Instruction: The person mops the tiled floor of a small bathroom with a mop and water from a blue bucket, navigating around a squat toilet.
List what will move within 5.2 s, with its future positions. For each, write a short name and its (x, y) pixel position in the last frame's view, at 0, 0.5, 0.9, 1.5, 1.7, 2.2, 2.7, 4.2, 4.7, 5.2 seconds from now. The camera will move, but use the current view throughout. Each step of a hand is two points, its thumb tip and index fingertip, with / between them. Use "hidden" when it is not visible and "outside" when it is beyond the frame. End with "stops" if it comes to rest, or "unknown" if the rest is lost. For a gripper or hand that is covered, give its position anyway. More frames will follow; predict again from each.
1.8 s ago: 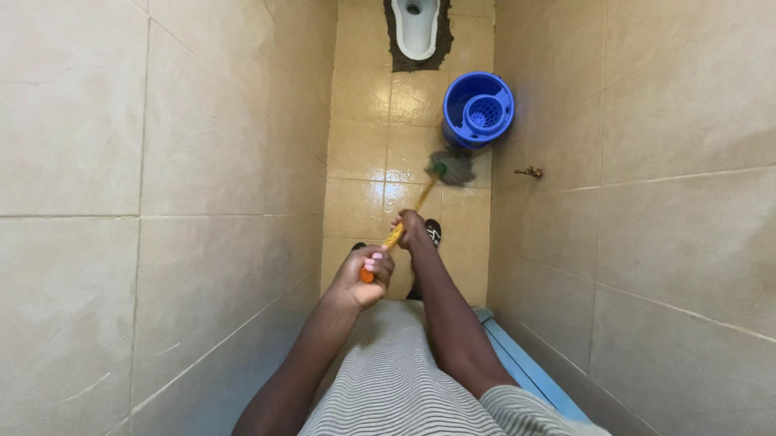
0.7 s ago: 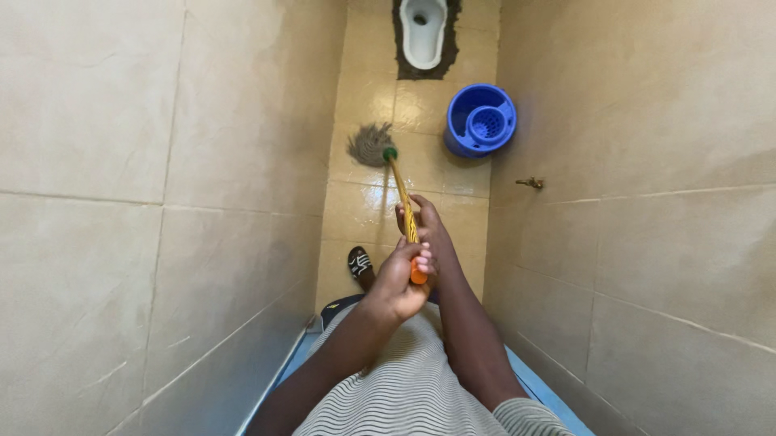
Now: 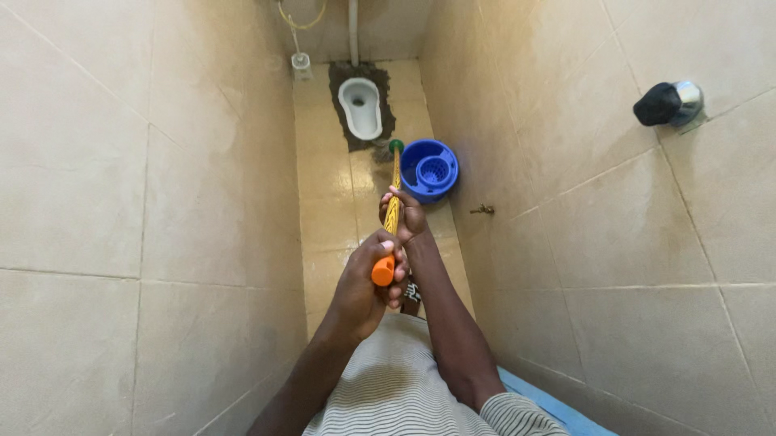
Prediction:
string mop with yellow handle: (394, 197) (384, 187) (388, 189) (404, 164) (408, 145) (399, 117) (403, 72) (398, 37) (402, 127) (400, 41)
left hand: (387, 245)/(394, 255) (330, 241)/(339, 248) (355, 226)/(369, 231) (407, 146)/(405, 152) (413, 113)/(409, 125) (403, 72)/(403, 84) (391, 56)/(392, 77) (361, 23)/(360, 43) (406, 94)/(400, 107) (377, 27)/(377, 50)
right hand: (395, 189)/(392, 194) (378, 180)/(378, 184) (383, 186)/(382, 194) (395, 169)/(392, 173) (395, 156)/(394, 159) (393, 128)/(383, 132) (401, 127)/(390, 128) (386, 148)/(377, 149) stops

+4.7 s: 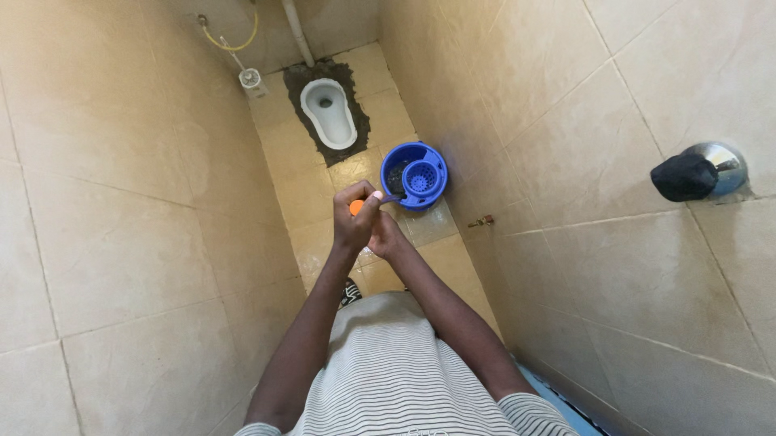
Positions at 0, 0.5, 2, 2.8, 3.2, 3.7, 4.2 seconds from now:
string mop with yellow handle: (381, 200) (354, 195) (371, 179) (363, 170) (357, 169) (349, 166) (355, 169)
left hand: (377, 193)/(373, 205) (321, 197)/(328, 206) (343, 170)/(352, 184) (339, 150)/(345, 168) (325, 148)/(336, 163) (305, 136)/(319, 158) (311, 33)/(325, 78)
right hand: (368, 203)/(355, 205) (368, 209)/(358, 211) (369, 211)/(361, 211) (370, 206)/(364, 207) (373, 207)/(368, 206) (377, 215)/(372, 215) (417, 176)/(412, 174)

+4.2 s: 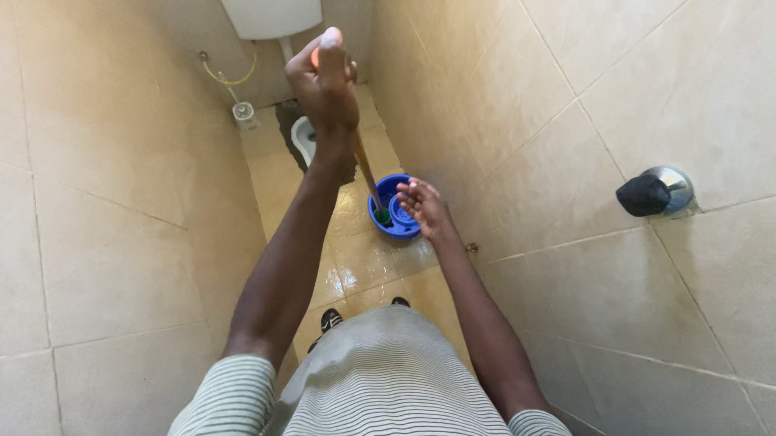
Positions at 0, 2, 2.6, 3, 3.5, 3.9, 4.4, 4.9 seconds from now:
string mop with yellow handle: (363, 160) hidden (424, 138) (422, 143) (432, 103) (425, 144) (421, 132) (431, 133)
right hand: (416, 183)/(411, 181) (434, 195)/(436, 189) (397, 160)/(412, 150) (390, 150)/(395, 148) (394, 155)/(394, 149) (405, 141)/(404, 143) (401, 141)/(402, 149) (410, 147)/(413, 144)

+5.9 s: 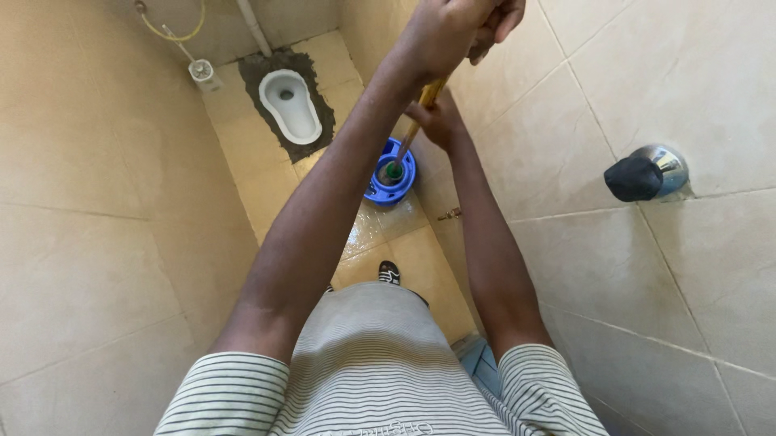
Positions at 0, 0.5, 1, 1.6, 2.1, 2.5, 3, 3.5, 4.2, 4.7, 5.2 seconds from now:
string mop with yellow handle: (421, 111) (403, 91) (407, 83) (422, 80) (402, 137) (377, 160) (279, 275) (276, 290) (296, 258) (309, 240) (315, 281)
right hand: (401, 100)/(404, 81) (390, 40)/(395, 53) (400, 33)/(411, 53) (422, 57)/(430, 58) (408, 104)/(414, 94) (369, 124)/(378, 118) (282, 205)/(282, 199) (310, 276)/(299, 278) (334, 280)/(327, 296) (339, 270)/(338, 281) (317, 339)/(324, 316)

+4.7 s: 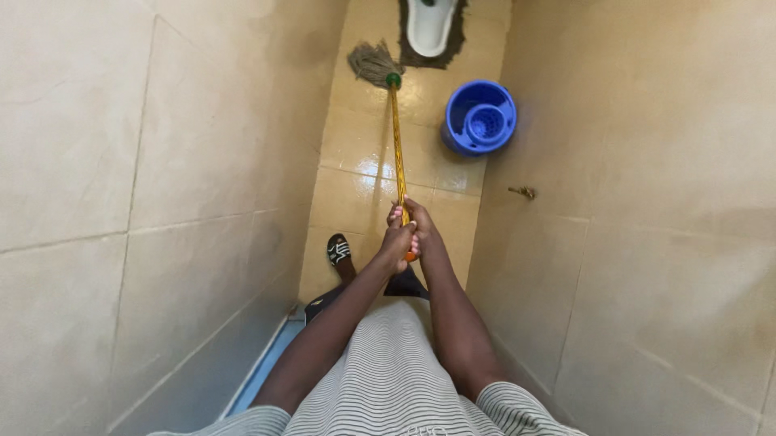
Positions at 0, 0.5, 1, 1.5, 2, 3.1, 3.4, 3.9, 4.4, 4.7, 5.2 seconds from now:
string mop with yellow handle: (398, 151) (374, 186) (363, 190) (387, 192) (373, 180) (344, 173) (343, 187) (398, 206) (352, 205) (369, 212) (386, 225)
left hand: (413, 228)/(407, 218) (346, 256)/(345, 252) (366, 254)/(367, 245) (355, 250)/(355, 247) (380, 242)/(382, 247) (341, 233)/(345, 241) (359, 245)/(369, 254) (381, 250)/(383, 257) (366, 261)/(362, 254) (398, 267)/(398, 268) (362, 264)/(362, 269)
right hand: (401, 194)/(392, 202) (336, 233)/(352, 222) (347, 233)/(364, 213) (348, 233)/(369, 218) (359, 225)/(372, 208) (330, 222)/(331, 225) (345, 220)/(341, 226) (378, 222)/(376, 232) (344, 221)/(335, 228) (371, 224)/(375, 233) (364, 231)/(362, 236)

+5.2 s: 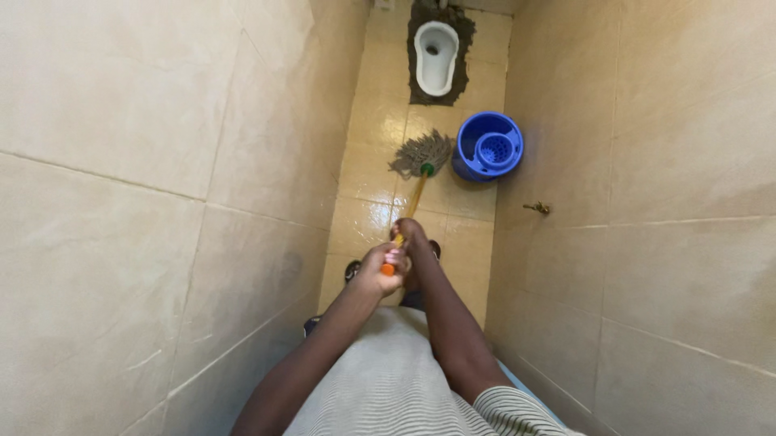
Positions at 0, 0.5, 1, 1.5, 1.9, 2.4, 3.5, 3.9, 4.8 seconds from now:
string mop with yellow handle: (412, 206) (378, 213) (457, 243) (404, 223) (371, 208) (441, 229) (405, 195) (392, 192) (373, 197)
left hand: (394, 244)/(395, 248) (396, 255)/(396, 255) (462, 294)/(458, 300) (368, 231)/(374, 230) (382, 251)/(383, 256) (436, 267)/(436, 274) (398, 231)/(396, 232) (385, 239)/(388, 244) (384, 247)/(383, 247)
right hand: (392, 216)/(391, 220) (370, 228)/(375, 234) (444, 258)/(446, 261) (377, 218)/(377, 219) (363, 223)/(367, 229) (426, 239)/(426, 244) (391, 222)/(384, 224) (374, 228)/(378, 228) (362, 237)/(371, 228)

